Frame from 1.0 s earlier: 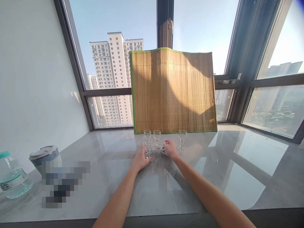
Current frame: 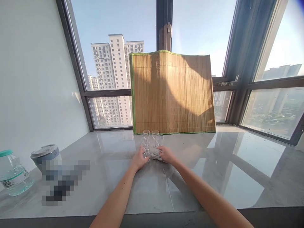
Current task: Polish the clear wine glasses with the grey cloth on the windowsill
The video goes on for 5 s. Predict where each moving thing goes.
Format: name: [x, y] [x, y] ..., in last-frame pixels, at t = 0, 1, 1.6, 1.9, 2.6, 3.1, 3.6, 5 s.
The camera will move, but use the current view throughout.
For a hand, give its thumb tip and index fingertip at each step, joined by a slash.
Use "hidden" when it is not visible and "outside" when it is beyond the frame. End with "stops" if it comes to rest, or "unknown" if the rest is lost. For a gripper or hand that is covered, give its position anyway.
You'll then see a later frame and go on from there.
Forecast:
grey cloth: [157, 156] [159, 160] [171, 154] [175, 148] [171, 148] [174, 152] [173, 152] [166, 155]
clear wine glass: [156, 144] [155, 144] [153, 144] [170, 146] [166, 148] [165, 149] [165, 149] [165, 155]
left hand: [149, 157]/[143, 144] [148, 155]/[146, 155] [154, 156]/[155, 157] [164, 154]/[165, 152] [158, 154]/[159, 156] [156, 149]/[158, 150] [156, 149]/[159, 151] [160, 154]/[161, 158]
right hand: [159, 152]/[156, 149] [158, 159]/[166, 145] [173, 155]/[171, 143] [174, 149]/[177, 140] [175, 152]/[173, 139] [172, 155]/[171, 139] [172, 155]/[170, 141] [166, 155]/[165, 144]

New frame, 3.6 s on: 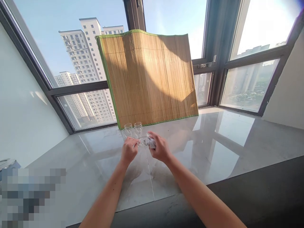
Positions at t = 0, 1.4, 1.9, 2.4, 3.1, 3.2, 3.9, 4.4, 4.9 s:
grey cloth: [152, 143] [148, 147] [147, 147] [160, 136] [162, 134] [161, 135] [152, 141] [154, 138] [153, 141]
clear wine glass: [144, 141] [144, 147] [144, 143] [159, 130] [161, 128] stops
clear wine glass: [127, 135] [127, 135] [127, 135] [127, 135] [134, 136] [135, 136] [143, 138] [145, 143] [145, 142]
left hand: [137, 142]/[141, 144] [143, 147]/[145, 151] [142, 147]/[143, 152] [140, 145]/[139, 146] [141, 143]/[136, 142] [143, 142]/[136, 140] [144, 142]/[144, 144] [138, 146]/[143, 145] [138, 145]/[142, 144]
right hand: [152, 146]/[148, 132] [146, 147]/[147, 136] [146, 148]/[146, 137] [158, 137]/[162, 130] [161, 135]/[168, 129] [160, 137]/[166, 130] [149, 143]/[153, 130] [155, 140]/[156, 127] [150, 142]/[153, 131]

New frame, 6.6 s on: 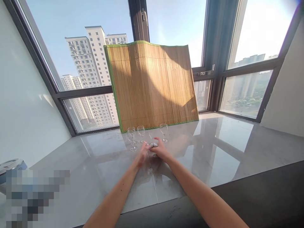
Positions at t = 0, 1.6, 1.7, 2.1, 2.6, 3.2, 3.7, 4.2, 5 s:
grey cloth: [153, 147] hidden [166, 145] [157, 144] [153, 146] [153, 149] [158, 141] [153, 147] [151, 147]
clear wine glass: [149, 142] hidden [167, 134] stops
clear wine glass: [131, 139] [131, 137] [131, 138] [136, 138] [147, 146] [147, 147] [145, 140] [142, 141] [142, 139]
left hand: [148, 145]/[149, 142] [135, 145]/[129, 142] [135, 145]/[129, 142] [139, 146]/[138, 144] [142, 150]/[147, 148] [138, 149]/[144, 146] [143, 147]/[144, 144] [145, 148]/[144, 142] [146, 143]/[147, 145]

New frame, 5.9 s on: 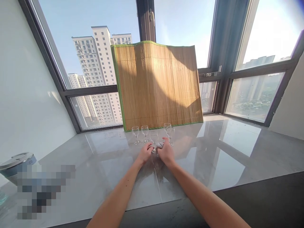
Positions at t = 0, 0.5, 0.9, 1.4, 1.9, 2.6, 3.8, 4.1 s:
grey cloth: [159, 146] [153, 154] [155, 152] [156, 149] [154, 151] [156, 149] [160, 143] [159, 145]
clear wine glass: [145, 133] [145, 133] [145, 133] [145, 133] [145, 133] [141, 136] [149, 145] [150, 145]
clear wine glass: [154, 139] [155, 138] [158, 133] stops
left hand: [152, 148]/[153, 144] [146, 147]/[148, 146] [149, 150]/[149, 146] [150, 150]/[149, 145] [151, 151]/[149, 144] [141, 144]/[138, 142] [141, 145]/[146, 145] [142, 145]/[146, 144]
right hand: [160, 148]/[163, 138] [156, 156]/[152, 146] [157, 150]/[156, 141] [158, 149]/[157, 140] [155, 151]/[154, 141] [161, 152]/[156, 141] [161, 146]/[160, 136] [161, 149]/[159, 138]

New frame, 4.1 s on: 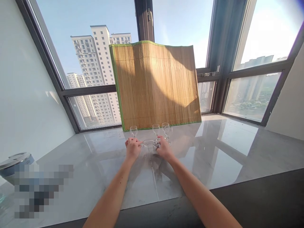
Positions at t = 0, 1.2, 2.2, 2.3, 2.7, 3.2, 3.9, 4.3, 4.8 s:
grey cloth: [157, 144] [155, 147] [153, 147] [153, 146] [153, 147] [155, 145] [150, 152] [155, 149] [155, 148]
clear wine glass: [147, 144] [147, 147] [144, 139] [142, 138] [136, 137] [146, 142] [152, 138] [157, 135] [157, 134]
left hand: [140, 145]/[143, 144] [142, 148]/[145, 145] [150, 144]/[148, 147] [150, 144]/[149, 147] [144, 140]/[144, 142] [149, 148]/[149, 149] [141, 147]/[140, 145] stops
right hand: [158, 149]/[157, 137] [155, 146]/[156, 139] [154, 145]/[155, 138] [155, 145]/[155, 138] [153, 145]/[154, 138] [155, 144]/[155, 137] [154, 153]/[150, 148] [157, 149]/[155, 147] [158, 148]/[156, 144]

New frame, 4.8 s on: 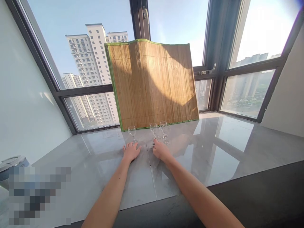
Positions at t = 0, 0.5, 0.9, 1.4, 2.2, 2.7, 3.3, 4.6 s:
grey cloth: [153, 147] [149, 151] [150, 152] [149, 148] [153, 144] [158, 139] [150, 149] [179, 130]
clear wine glass: [132, 134] [132, 134] [134, 136] [142, 138] [145, 144] [143, 139] [134, 137] [150, 144]
left hand: [140, 146]/[138, 145] [140, 145]/[139, 147] [138, 143]/[134, 140] [139, 143]/[140, 142] [138, 144]/[142, 144] [143, 146]/[144, 146] [143, 139]/[143, 140] [156, 149]/[153, 152]
right hand: [156, 147]/[154, 144] [151, 153]/[148, 141] [150, 152]/[151, 140] [149, 151]/[148, 139] [151, 146]/[153, 136] [155, 138]/[159, 131] [148, 150]/[150, 140] [177, 131]/[181, 126]

